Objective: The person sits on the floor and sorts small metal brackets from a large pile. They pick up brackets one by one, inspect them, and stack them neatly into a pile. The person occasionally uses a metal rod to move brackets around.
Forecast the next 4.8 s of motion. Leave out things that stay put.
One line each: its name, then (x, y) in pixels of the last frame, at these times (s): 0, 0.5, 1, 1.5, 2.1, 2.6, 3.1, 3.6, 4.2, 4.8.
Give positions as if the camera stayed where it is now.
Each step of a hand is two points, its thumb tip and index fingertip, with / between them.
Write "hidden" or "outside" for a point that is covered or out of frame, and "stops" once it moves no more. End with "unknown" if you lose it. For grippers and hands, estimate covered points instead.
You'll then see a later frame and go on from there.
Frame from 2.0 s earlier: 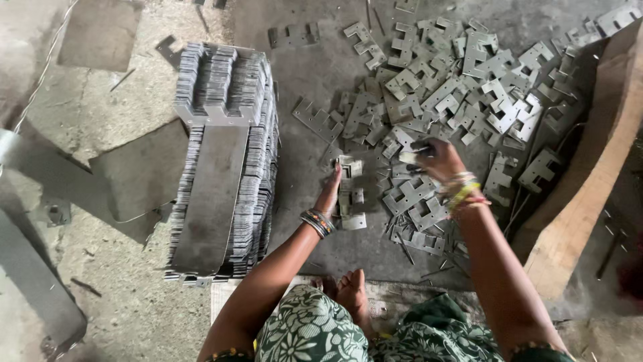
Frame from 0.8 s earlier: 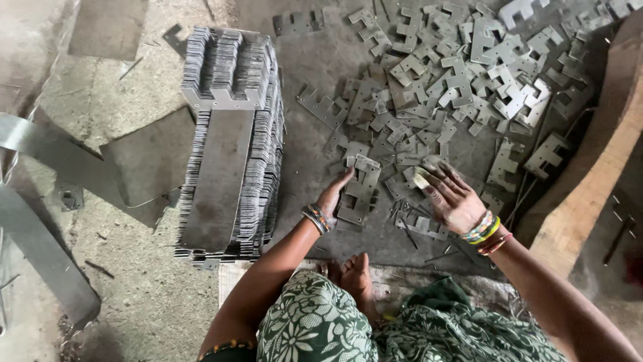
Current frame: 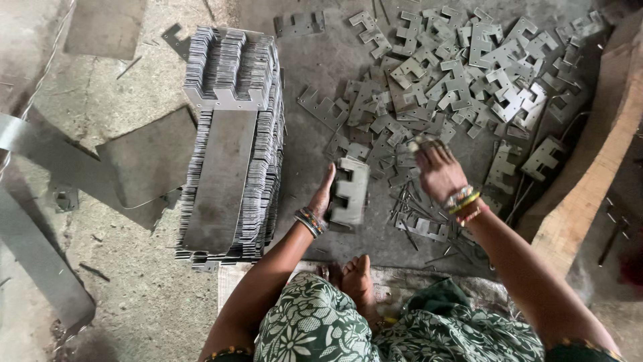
bunch of E-shaped metal brackets: (350, 192) (336, 192) (339, 192) (326, 188) (338, 187) (332, 190) (337, 190) (329, 193) (339, 188) (343, 198)
left hand: (328, 167)/(354, 173) (322, 168)/(349, 178) (322, 166)/(338, 161) (310, 168)/(321, 163) (316, 162)/(348, 170) (332, 178)/(344, 178) (321, 171)/(339, 169) (302, 168)/(343, 178) (323, 165)/(353, 168) (345, 180)/(356, 176)
right hand: (430, 162)/(413, 145) (438, 177)/(433, 158) (418, 171)/(397, 152) (348, 192)/(361, 170) (391, 145)/(403, 127) (421, 173)/(429, 160) (403, 174)/(406, 156) (412, 185)/(398, 175) (425, 175)/(417, 162) (425, 170)/(437, 158)

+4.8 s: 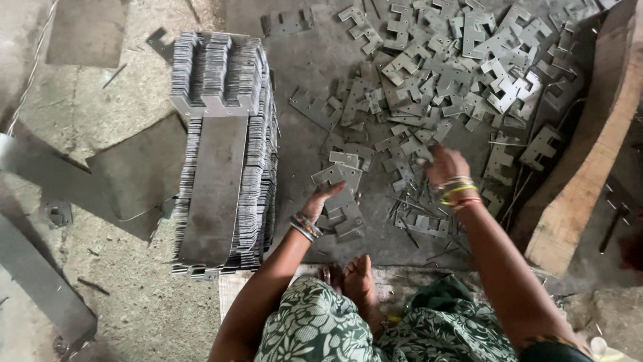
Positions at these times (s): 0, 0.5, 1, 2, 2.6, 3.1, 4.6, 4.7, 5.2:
bunch of E-shaped metal brackets: (341, 196) (331, 198) (336, 195) (335, 203) (393, 211) (373, 214) (238, 111) (220, 92) (210, 93)
E-shaped metal bracket: (423, 223) (423, 223) (423, 223) (416, 205) hidden hidden hidden hidden hidden
left hand: (341, 178)/(353, 173) (323, 185)/(342, 183) (324, 176)/(338, 173) (339, 191)/(343, 180) (360, 220)/(363, 207) (344, 178)/(351, 176) (254, 235)/(226, 222) (251, 235)/(228, 218) (241, 235)/(223, 214)
right hand: (422, 163)/(433, 150) (405, 164)/(414, 159) (378, 173)/(400, 162) (423, 216)/(415, 206) (382, 224)/(409, 185) (377, 229)/(394, 204) (271, 131)/(269, 87) (247, 130)/(230, 89) (219, 115)/(200, 62)

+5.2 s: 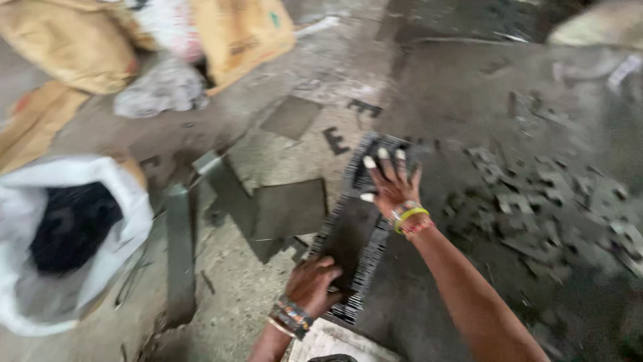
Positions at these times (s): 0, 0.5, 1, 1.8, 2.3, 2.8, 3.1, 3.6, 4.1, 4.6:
bunch of E-shaped metal brackets: (380, 179) (370, 195) stops
small handful of metal brackets: hidden hidden (464, 270) (454, 222) (415, 201) (450, 211) (482, 208) (472, 243) (479, 273) (466, 274)
handful of E-shaped metal brackets: hidden hidden hidden outside outside outside (630, 262) (550, 274) (514, 295) (522, 287)
left hand: (345, 296)/(338, 271) (377, 326)/(376, 282) (483, 287)/(466, 261) (455, 242)/(445, 234) (417, 207)/(411, 210) (446, 215)/(440, 219) (478, 214)/(473, 214) (471, 248)/(466, 251) (468, 265)/(462, 261) (480, 276)/(464, 279)
right hand: (362, 197)/(368, 159) (578, 291)/(589, 276) (571, 356)/(581, 323) outside outside outside outside/(634, 263) (569, 316)/(566, 300) (522, 305)/(527, 299) (520, 312)/(538, 302)

